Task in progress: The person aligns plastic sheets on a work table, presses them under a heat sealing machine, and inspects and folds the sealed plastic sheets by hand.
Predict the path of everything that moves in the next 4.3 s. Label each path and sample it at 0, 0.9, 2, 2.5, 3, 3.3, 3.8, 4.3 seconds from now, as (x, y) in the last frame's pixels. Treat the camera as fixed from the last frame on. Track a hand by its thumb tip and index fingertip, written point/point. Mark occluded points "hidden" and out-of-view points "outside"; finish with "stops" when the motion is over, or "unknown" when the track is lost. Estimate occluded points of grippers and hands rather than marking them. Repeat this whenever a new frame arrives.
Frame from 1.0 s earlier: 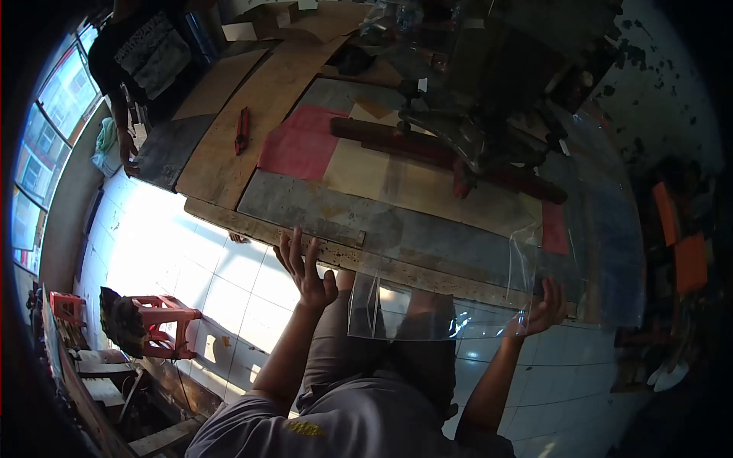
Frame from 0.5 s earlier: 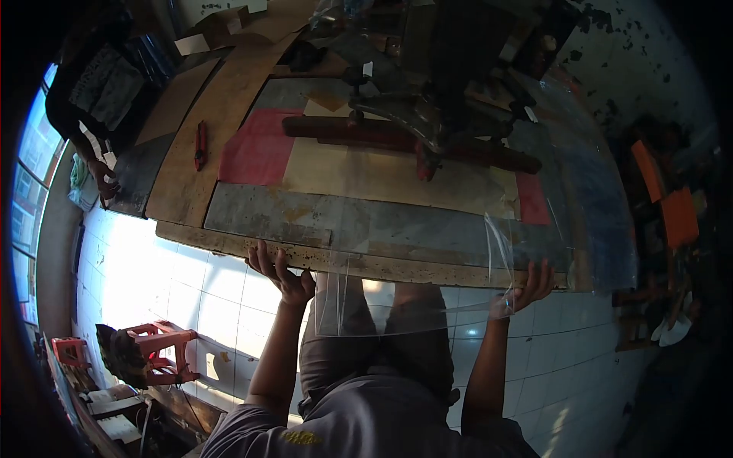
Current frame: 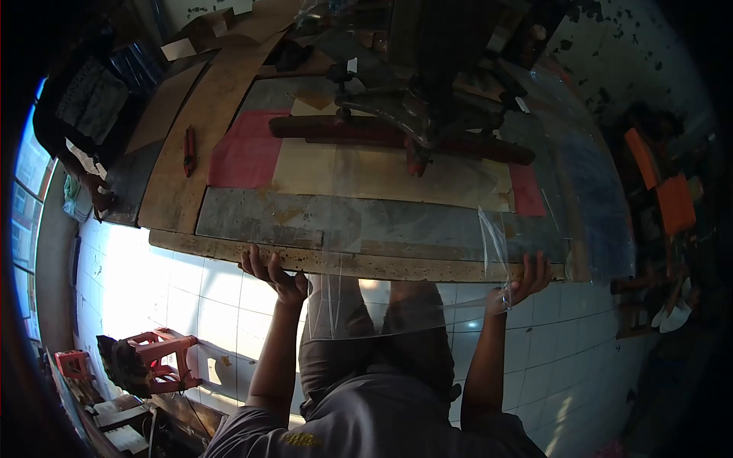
clear plastic sheet: (410, 252) (409, 252) (426, 308) (436, 308) (415, 324) (422, 311) (409, 309) (408, 309)
left hand: (301, 275)/(273, 252) (303, 274)/(275, 252) (338, 294)/(331, 250) (395, 352)/(405, 325) (419, 325)/(462, 313) (387, 305)/(420, 306) (371, 299)/(426, 278) (397, 338)/(409, 271)
right hand: (519, 287)/(527, 254) (523, 286)/(527, 253) (509, 318)/(517, 311) (507, 312)/(515, 306) (501, 321)/(507, 319) (505, 323)/(511, 321) (481, 333)/(484, 328) (474, 340)/(477, 334)

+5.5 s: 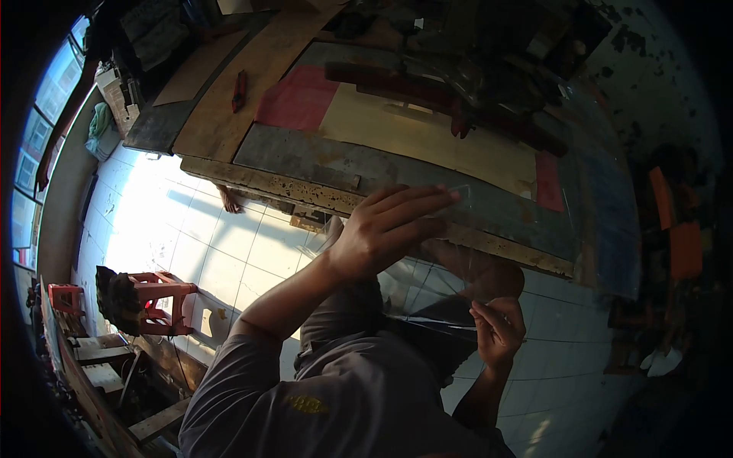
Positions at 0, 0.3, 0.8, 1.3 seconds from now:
left hand: (431, 233)/(441, 223) (438, 242)/(448, 230) (432, 254)/(446, 237) (437, 249)/(446, 228)
right hand: (473, 310)/(475, 303) (477, 314)/(497, 293) (457, 255)/(467, 231) (459, 255)/(467, 234)

